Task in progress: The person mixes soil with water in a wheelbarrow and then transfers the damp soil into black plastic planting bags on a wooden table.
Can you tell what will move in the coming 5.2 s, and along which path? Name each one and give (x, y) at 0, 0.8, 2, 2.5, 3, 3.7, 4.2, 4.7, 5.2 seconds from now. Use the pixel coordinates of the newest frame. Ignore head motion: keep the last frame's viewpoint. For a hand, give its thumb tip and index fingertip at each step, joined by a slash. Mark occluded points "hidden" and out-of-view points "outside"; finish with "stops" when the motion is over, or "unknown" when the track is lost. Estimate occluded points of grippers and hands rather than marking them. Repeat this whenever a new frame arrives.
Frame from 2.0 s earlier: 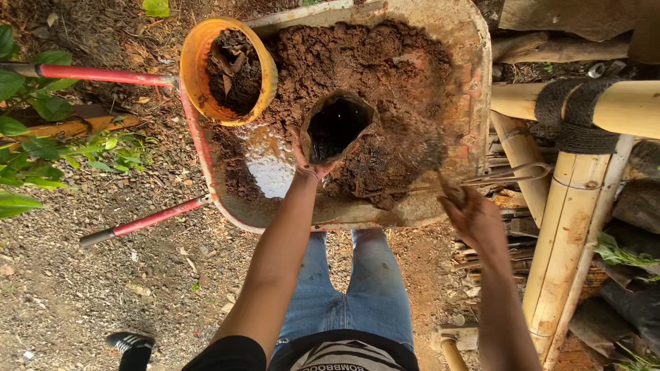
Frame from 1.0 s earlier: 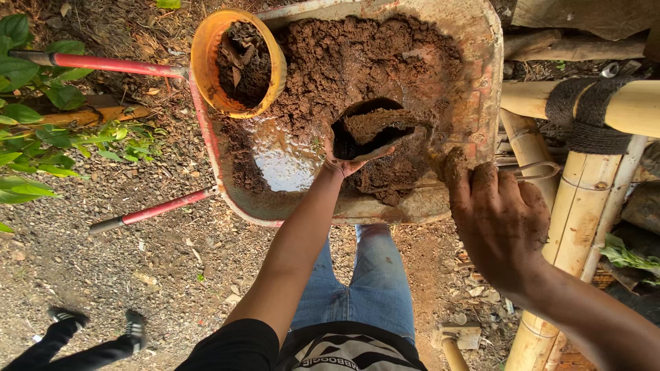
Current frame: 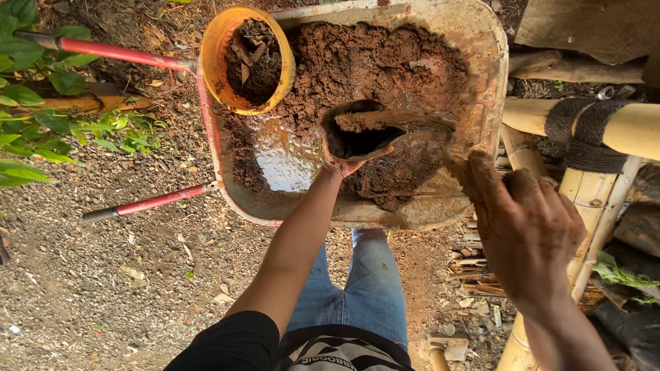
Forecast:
muddy black plastic planting bag: (361, 131) (321, 124) (320, 138) (344, 135) (356, 128) (366, 143) (366, 134) (360, 123) (336, 123)
muddy trowel with wooden handle: (425, 126) (412, 159) (393, 113) (417, 138) (469, 154) (399, 143) (403, 123) (401, 117) (418, 104)
left hand: (324, 126)/(370, 107) (297, 110)/(317, 107) (289, 122)/(313, 120) (307, 118)/(335, 119) (336, 123)/(349, 105) (324, 131)/(360, 121) (319, 133)/(354, 124) (317, 123)/(351, 116) (296, 112)/(334, 106)
right hand: (475, 192)/(481, 167) (414, 177)/(433, 180) (391, 133)/(393, 141) (437, 176)/(437, 165) (499, 215)/(513, 190) (443, 193)/(440, 165) (451, 177)/(442, 153) (450, 168)/(449, 153) (425, 153)/(430, 143)

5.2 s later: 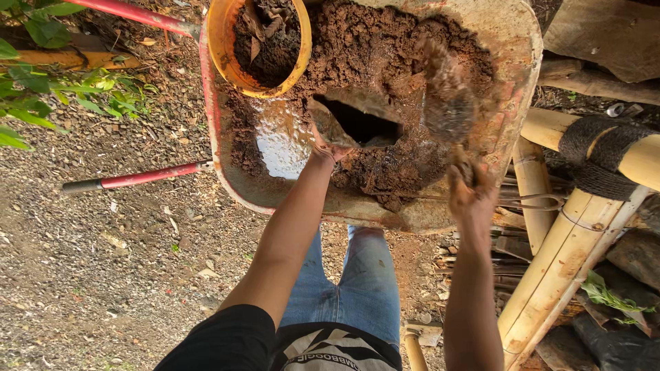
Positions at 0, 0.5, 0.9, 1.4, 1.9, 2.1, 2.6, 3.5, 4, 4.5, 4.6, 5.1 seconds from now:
muddy black plastic planting bag: (354, 120) (341, 125) (350, 126) (343, 126) (341, 131) (347, 132) (352, 124) (361, 138) (360, 129) (371, 155) stops
muddy trowel with wooden handle: (451, 115) (395, 107) (391, 103) stops
left hand: (313, 103)/(353, 100) (294, 125)/(324, 143) (308, 125)/(346, 116) (302, 110)/(343, 105) (300, 111)/(337, 102) (304, 124)/(338, 102) (314, 108)/(349, 99) (325, 113)/(357, 111) (332, 125)/(373, 115) (342, 132)/(366, 141) (346, 130)/(374, 135) (345, 132)/(376, 139)
right hand: (452, 170)/(456, 159) (382, 144)/(396, 123) (342, 152)/(362, 133) (337, 175)/(322, 157) (360, 192)/(337, 185) (359, 187)/(359, 160) (351, 156)/(345, 137) (384, 183)/(376, 156) (374, 152)/(362, 123) (374, 152)/(386, 128) (374, 167)/(392, 137) (404, 144)/(415, 134)

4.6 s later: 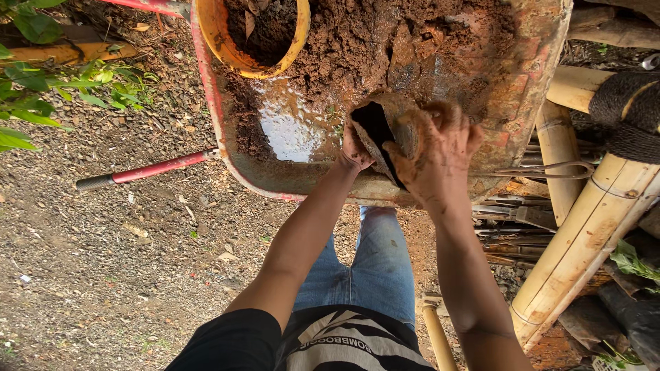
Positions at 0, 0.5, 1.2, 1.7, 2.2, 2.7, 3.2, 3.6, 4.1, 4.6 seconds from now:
muddy black plastic planting bag: (385, 134) (384, 136) (358, 122) (355, 110) (348, 106) (320, 106) (302, 130) (299, 132) (314, 117) (358, 101)
muddy trowel with wooden handle: (404, 72) (404, 72) (404, 72) (408, 75) (425, 78) (369, 91) (357, 82) (361, 94) (386, 107) (437, 222)
left hand: (354, 108)/(385, 111) (354, 109)/(388, 115) (319, 114)/(353, 94) (318, 101)/(345, 89) (312, 91)/(340, 77) (276, 94)/(298, 80) (262, 117)/(295, 103) (260, 121)/(294, 111) (264, 101)/(302, 90) (315, 86)/(349, 85)
right hand: (387, 148)/(406, 114) (420, 120)/(431, 108) (422, 135)/(429, 118) (416, 134)/(417, 119) (427, 118)/(428, 119) (365, 128)/(370, 127) (366, 105)/(367, 112) (373, 126)/(380, 126) (418, 148)/(421, 141) (481, 229)/(495, 217)

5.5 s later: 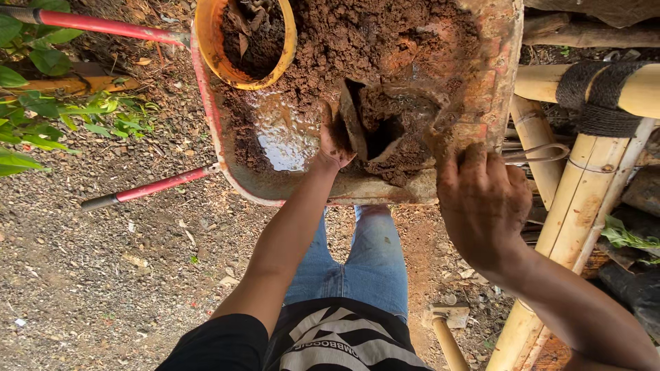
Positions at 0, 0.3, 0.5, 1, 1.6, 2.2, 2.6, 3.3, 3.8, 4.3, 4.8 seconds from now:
muddy black plastic planting bag: (369, 126) (368, 117) (368, 115) (373, 115) (336, 114) (310, 139) (299, 146) (297, 149) (293, 142) (330, 113) (347, 125)
muddy trowel with wooden handle: (418, 111) (414, 107) (414, 101) (421, 97) (424, 108) (346, 121) (335, 104) (334, 105) (348, 112) (412, 132) (421, 115)
left hand: (319, 106)/(360, 94) (318, 99)/(366, 88) (318, 100)/(364, 92) (322, 102)/(368, 94) (294, 113)/(326, 94) (277, 125)/(303, 114) (269, 138)/(294, 126) (264, 141)/(292, 130) (261, 134)/(289, 126) (288, 111)/(322, 105) (318, 118)/(351, 97)
right hand: (456, 159)/(459, 161) (456, 154)/(456, 150) (458, 148)/(448, 133) (463, 143)/(460, 139) (436, 150)/(437, 147) (350, 144)/(357, 151) (333, 127)/(334, 133) (332, 117)/(344, 116) (351, 144)/(359, 140) (442, 180)/(455, 164) (459, 166)/(471, 153)

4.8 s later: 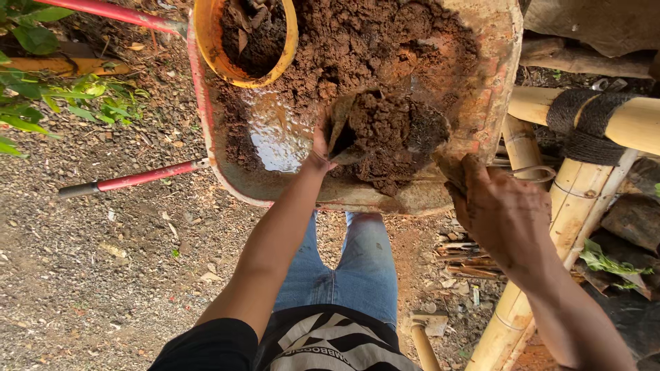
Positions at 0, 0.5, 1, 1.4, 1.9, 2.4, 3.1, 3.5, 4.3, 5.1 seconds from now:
muddy black plastic planting bag: (345, 132) (353, 139) (356, 138) (352, 131) (353, 130) (356, 129) (356, 131) (355, 136) (360, 146) (356, 151)
muddy trowel with wooden handle: (423, 132) (395, 117) (360, 132) (352, 151) (361, 158) (394, 143) (401, 116) (396, 123) stops
left hand: (316, 122)/(351, 103) (326, 110)/(366, 112) (335, 110)/(368, 104) (321, 110)/(359, 101) (313, 106)/(358, 96) (327, 96)/(367, 93) (325, 137)/(348, 137) (329, 137)/(351, 137) (347, 134)/(366, 134) (327, 142)/(351, 134)
right hand: (458, 186)/(470, 173) (452, 170)/(434, 137) (446, 160)/(455, 174) (462, 158)/(460, 169) (479, 156)/(471, 154) (481, 146)/(477, 125) (399, 149)/(404, 146) (396, 144)/(396, 139) (404, 151)/(416, 138) (357, 191)/(352, 176)

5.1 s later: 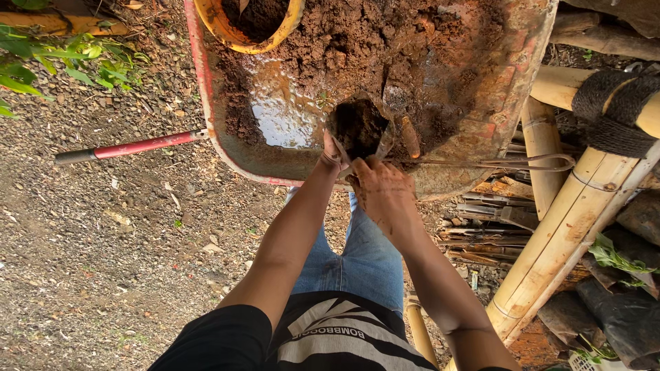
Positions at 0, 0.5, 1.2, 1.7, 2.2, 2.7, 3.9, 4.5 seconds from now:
muddy black plastic planting bag: (361, 130) (368, 116) (373, 110) (385, 103) (371, 109) (382, 105) (389, 118) (393, 106)
left hand: (331, 118)/(358, 111) (340, 105)/(370, 100) (344, 104)/(373, 97) (335, 106)/(360, 91) (328, 102)/(361, 87) (349, 101)/(370, 86) (368, 111)/(387, 108) (352, 92)/(381, 85)
right hand: (359, 174)/(354, 157) (350, 140)/(377, 103) (334, 155)/(367, 121) (359, 141)/(358, 122) (369, 164)/(357, 144) (376, 136)/(379, 124) (350, 149)/(380, 114) (362, 143)/(395, 110)

